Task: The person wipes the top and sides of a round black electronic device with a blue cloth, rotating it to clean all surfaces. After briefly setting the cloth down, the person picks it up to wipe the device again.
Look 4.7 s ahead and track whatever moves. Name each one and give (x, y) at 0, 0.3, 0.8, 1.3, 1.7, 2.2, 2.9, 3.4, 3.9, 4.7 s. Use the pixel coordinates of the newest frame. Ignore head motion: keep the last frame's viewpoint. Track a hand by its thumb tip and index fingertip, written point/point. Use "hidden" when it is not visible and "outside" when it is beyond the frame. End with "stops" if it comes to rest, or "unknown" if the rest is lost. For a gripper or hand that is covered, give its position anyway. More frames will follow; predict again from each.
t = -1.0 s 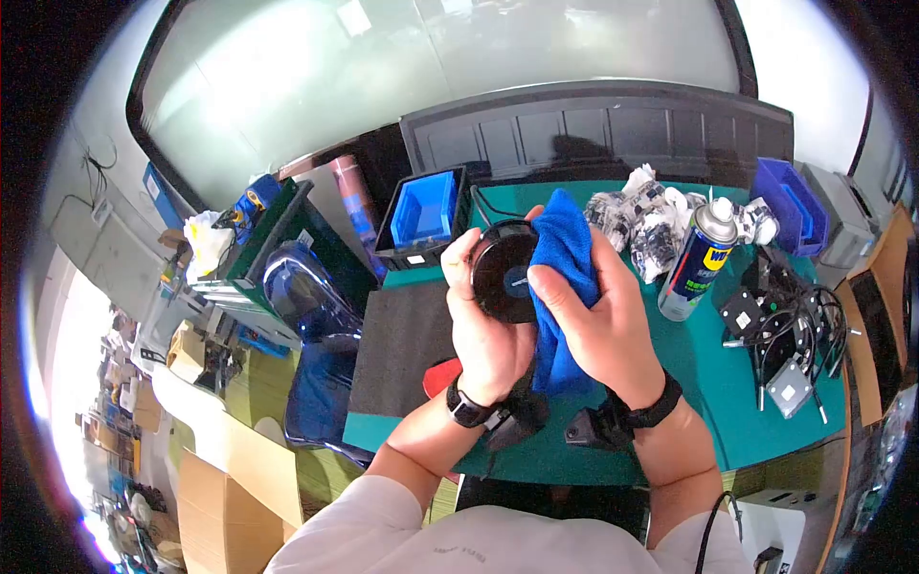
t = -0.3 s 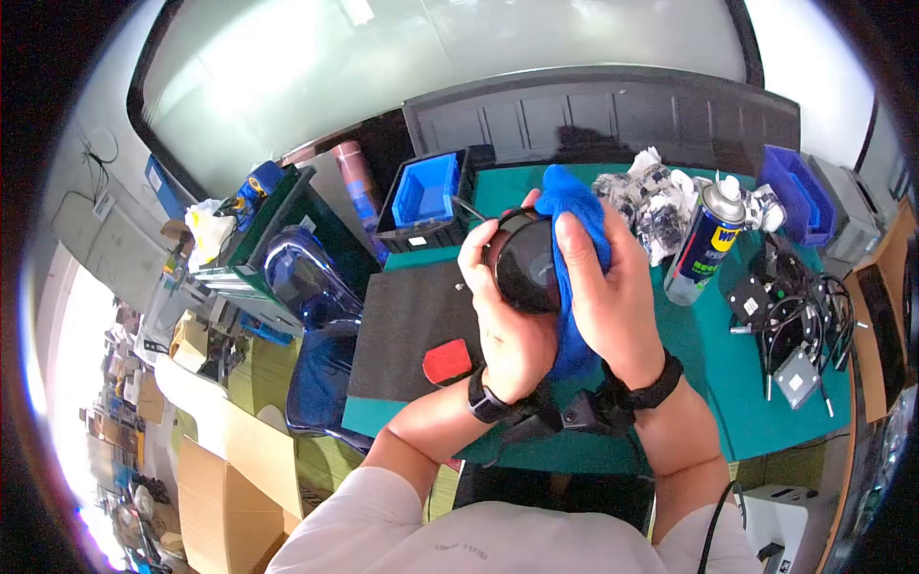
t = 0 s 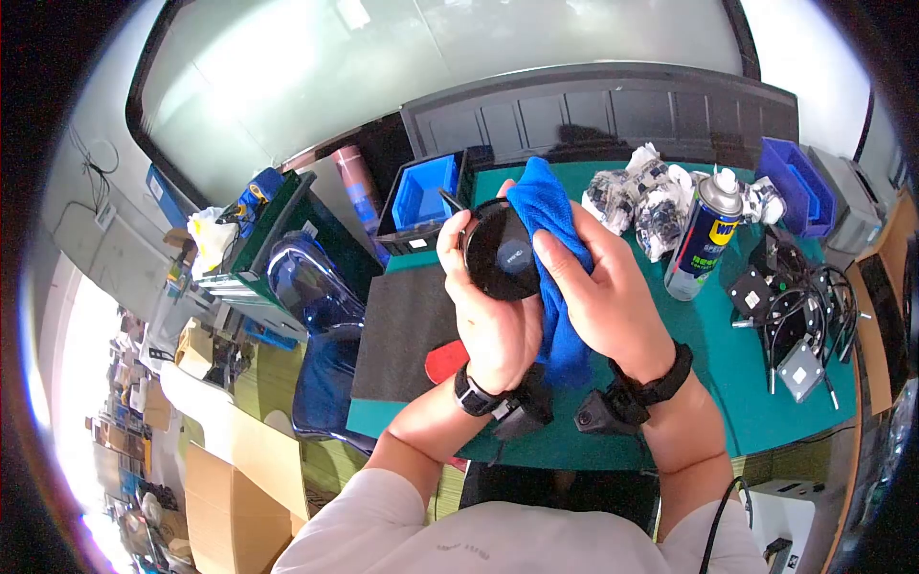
round black electronic device: (505, 251) (525, 265) (524, 262) (521, 268) (532, 273) (529, 270) (498, 255) (522, 277) (527, 284) (506, 282)
blue microfiber cloth: (553, 255) (571, 267) (568, 269) (565, 273) (571, 267) (573, 269) (566, 276) (570, 274) (569, 281) (571, 285)
left hand: (447, 249)/(457, 206) (467, 265)/(477, 215) (468, 264)/(479, 218) (459, 264)/(482, 219) (472, 274)/(489, 233) (463, 263)/(488, 234) (437, 235)/(477, 214) (458, 266)/(492, 234) (492, 276)/(516, 250) (435, 253)/(470, 239)
right hand: (541, 231)/(532, 210) (570, 205)/(548, 200) (569, 210)/(557, 204) (555, 224)/(543, 213) (548, 232)/(542, 214) (563, 222)/(554, 219) (573, 214)/(540, 219) (557, 233)/(548, 227) (545, 241)/(557, 241) (556, 237)/(555, 236)

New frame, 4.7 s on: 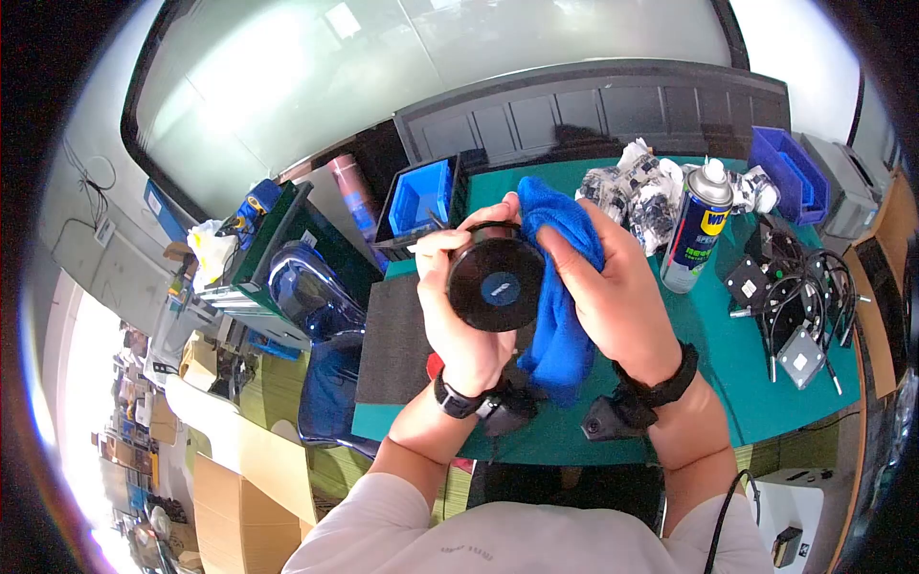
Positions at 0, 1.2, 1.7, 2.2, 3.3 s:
round black electronic device: (497, 280) (487, 294) (483, 298) (488, 294) (499, 299)
blue microfiber cloth: (560, 280) (558, 298) (556, 310) (534, 315) (546, 307)
left hand: (427, 255)/(460, 239) (448, 244)/(487, 245) (460, 243)/(492, 249) (478, 244)/(502, 252) (489, 247)/(511, 253)
right hand: (543, 234)/(543, 234) (527, 263)/(543, 260) (516, 278)/(535, 266) (506, 265)/(531, 265) (506, 272)/(546, 256)

